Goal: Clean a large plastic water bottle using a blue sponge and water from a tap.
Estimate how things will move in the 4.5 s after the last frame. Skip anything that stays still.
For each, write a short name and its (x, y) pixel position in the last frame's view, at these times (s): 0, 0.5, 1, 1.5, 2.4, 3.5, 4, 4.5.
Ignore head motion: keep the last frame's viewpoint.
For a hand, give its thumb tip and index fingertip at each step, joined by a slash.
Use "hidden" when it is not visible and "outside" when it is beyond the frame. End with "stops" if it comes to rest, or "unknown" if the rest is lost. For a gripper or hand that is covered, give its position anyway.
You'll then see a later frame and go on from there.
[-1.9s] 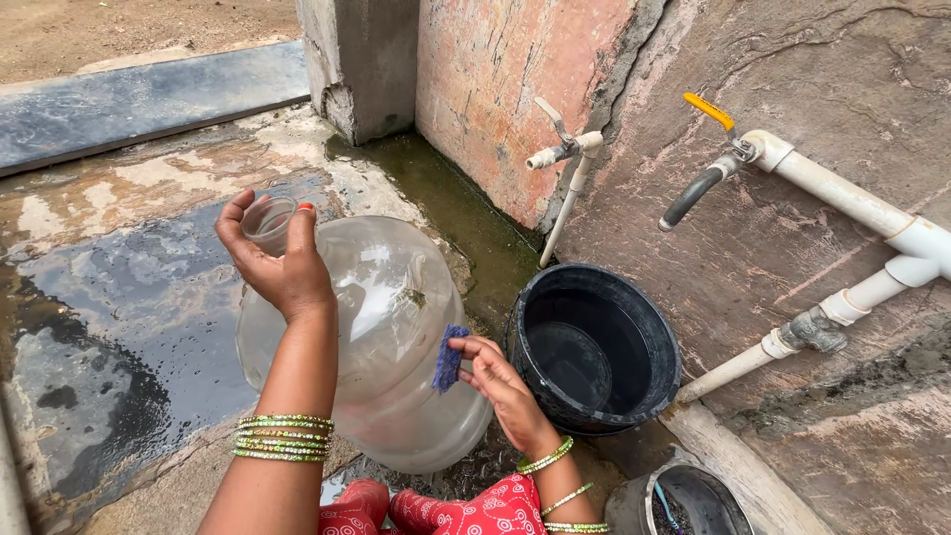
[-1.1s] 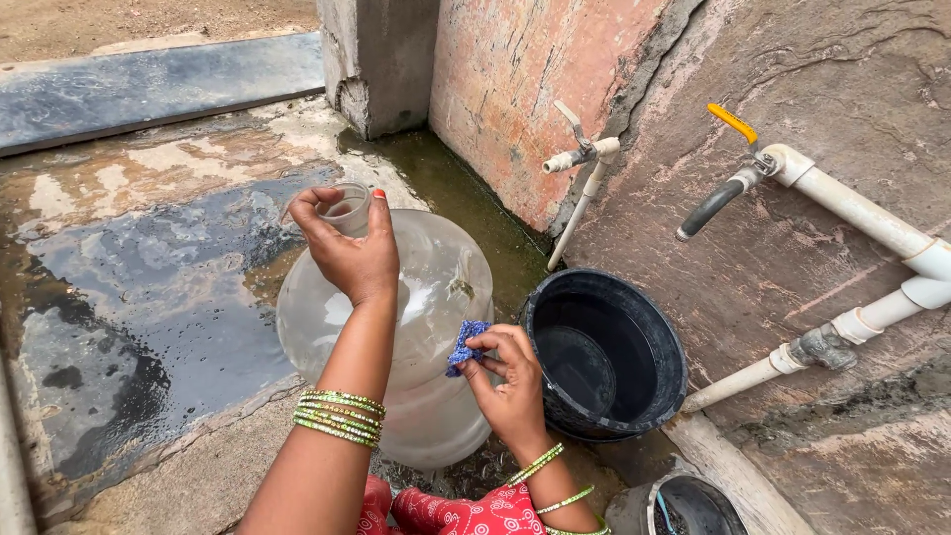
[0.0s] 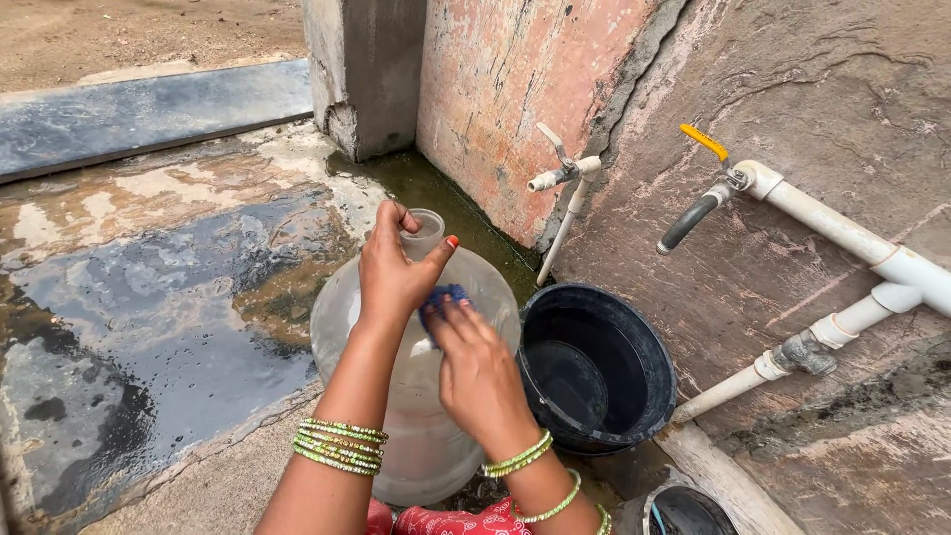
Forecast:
large clear plastic water bottle: (416, 357) (414, 333) (406, 345) (404, 339) (409, 343) (384, 349) stops
blue scrubbing sponge: (443, 303) (449, 315) (454, 327) (430, 334) (503, 321) (465, 340) (479, 364) (476, 395)
left hand: (454, 241)/(408, 227) (445, 235)/(399, 221) (439, 234)/(407, 212) (426, 225)/(388, 207) (409, 233)/(363, 216) (323, 231)/(285, 214) (342, 230)/(308, 212) (350, 231)/(315, 213)
right hand: (452, 347)/(434, 308) (400, 413)/(378, 396) (473, 365)/(448, 328) (450, 370)/(421, 346) (515, 343)/(510, 320) (467, 365)/(467, 339) (479, 374)/(479, 357) (477, 399)/(473, 395)

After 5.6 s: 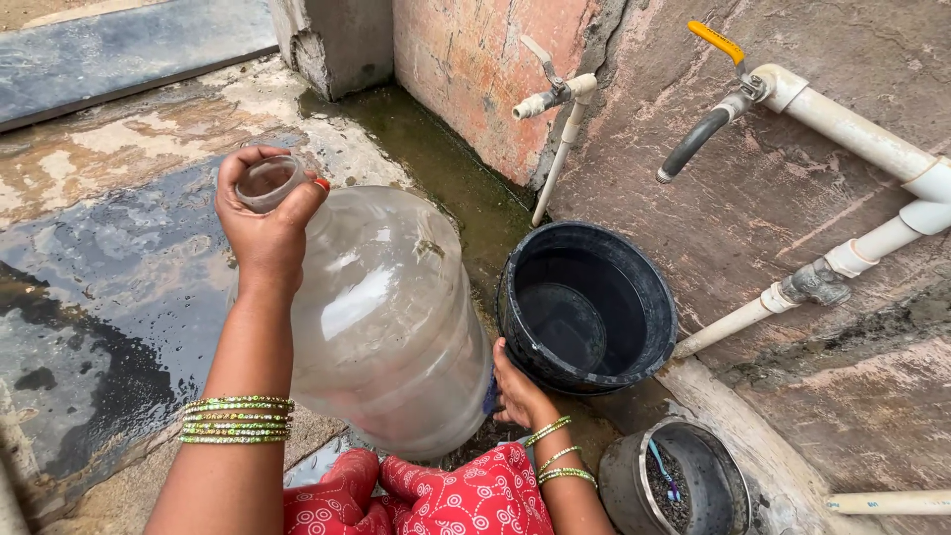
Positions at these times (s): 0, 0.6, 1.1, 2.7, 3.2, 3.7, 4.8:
large clear plastic water bottle: (374, 312) (363, 308) (369, 329) (354, 346) (368, 337) (366, 341) (348, 337)
blue scrubbing sponge: (490, 395) (457, 328) (358, 265) hidden hidden (378, 279) (451, 315)
left hand: (316, 186)/(277, 159) (285, 188)/(232, 177) (344, 205)/(285, 190) unknown
right hand: (504, 338)/(489, 353) (482, 315)/(466, 311) (325, 304)/(363, 230) (335, 357)/(367, 270) (344, 331)/(388, 260) (338, 346)/(374, 265) (484, 319)/(452, 293)

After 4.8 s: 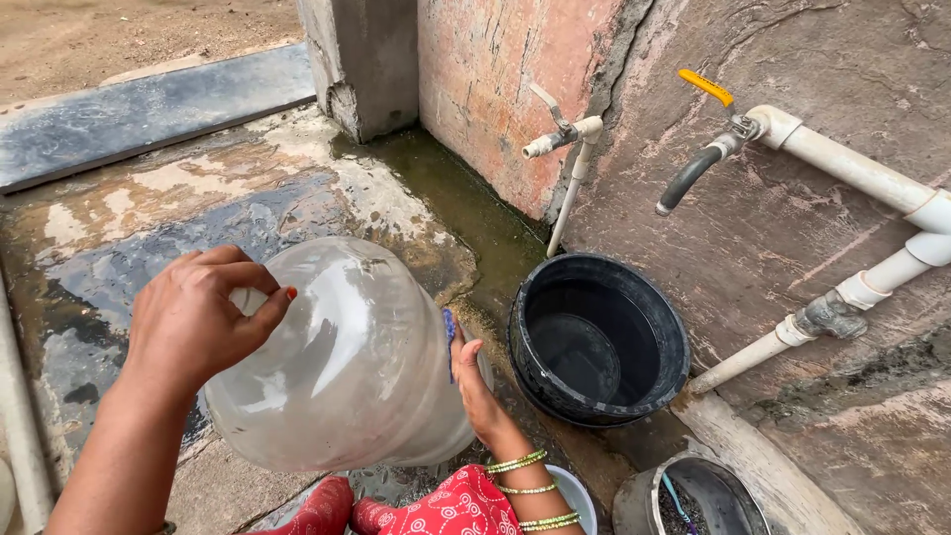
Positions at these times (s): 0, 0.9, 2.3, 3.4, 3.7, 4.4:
large clear plastic water bottle: (345, 357) (358, 358) (349, 322) (340, 341) (340, 345) (338, 349)
blue scrubbing sponge: (449, 339) (466, 366) (399, 373) (478, 372) (478, 349) (489, 388)
left hand: (285, 298)/(275, 298) (333, 284)/(297, 286) (305, 251)/(286, 252) (289, 280)/(273, 272) (287, 289)/(265, 279) (261, 250)/(238, 251)
right hand: (478, 342)/(452, 317) (501, 374)/(466, 341) (398, 401)/(410, 349) (504, 336)/(479, 349) (498, 344)/(480, 335) (511, 344)/(483, 365)

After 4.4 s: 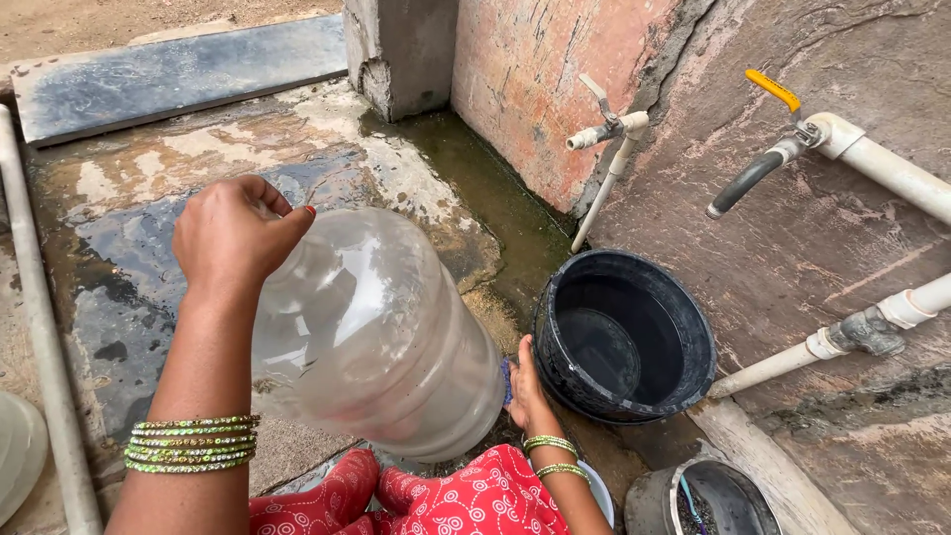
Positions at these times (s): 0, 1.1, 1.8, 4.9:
large clear plastic water bottle: (371, 327) (369, 307) (364, 313) (386, 358)
blue scrubbing sponge: (505, 380) (450, 329) (416, 238) hidden
left hand: (304, 220)/(280, 219) (307, 219)/(260, 200) (305, 219)/(263, 192) outside
right hand: (532, 338)/(499, 357) (464, 340)/(452, 319) (423, 266)/(428, 233) unknown

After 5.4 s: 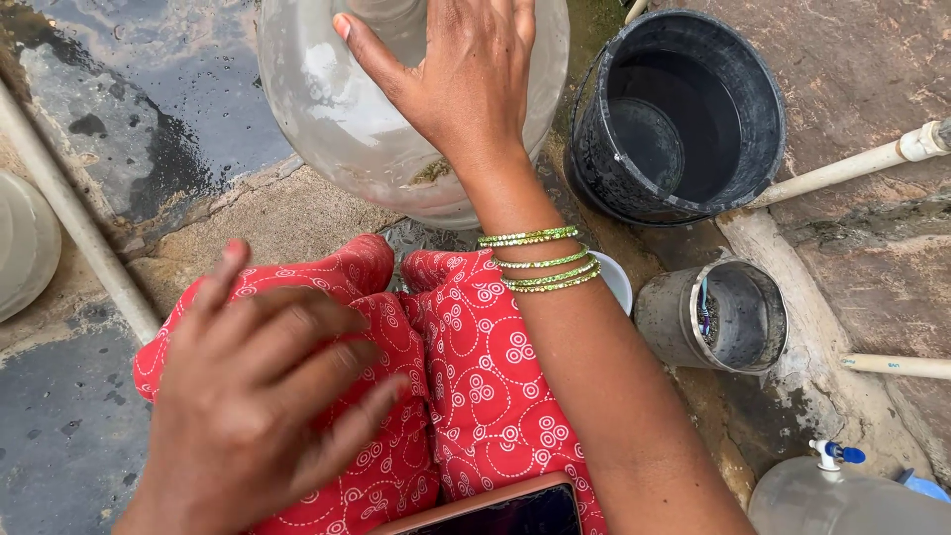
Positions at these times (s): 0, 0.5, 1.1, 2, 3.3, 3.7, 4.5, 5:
large clear plastic water bottle: (413, 82) (424, 61) (431, 58) (420, 61) (418, 81) (417, 87) (404, 86) (402, 87)
left hand: (392, 372)/(366, 360) outside outside outside outside outside outside outside

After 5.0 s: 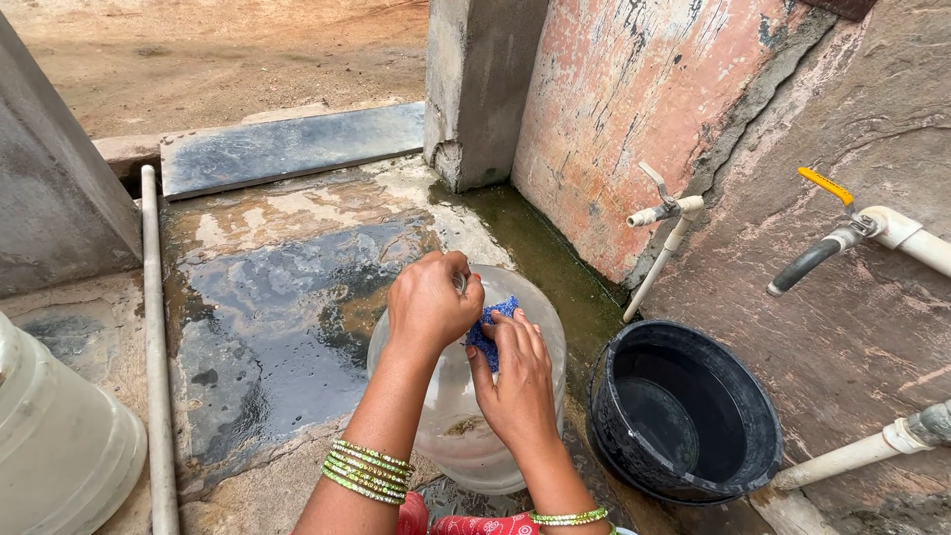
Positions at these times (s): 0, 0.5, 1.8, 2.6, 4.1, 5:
blue scrubbing sponge: (489, 328) (489, 332) (480, 330) (546, 323) (554, 341) hidden
left hand: (472, 280)/(464, 276) (472, 278)/(464, 277) (456, 265)/(440, 253) (443, 273)/(434, 257) (452, 287)/(446, 271) (454, 289)/(449, 275)
right hand: (473, 347)/(487, 330) (464, 352)/(487, 334) (453, 350)/(491, 311) (551, 333)/(553, 314) (549, 311)/(536, 312) (547, 307)/(536, 313)

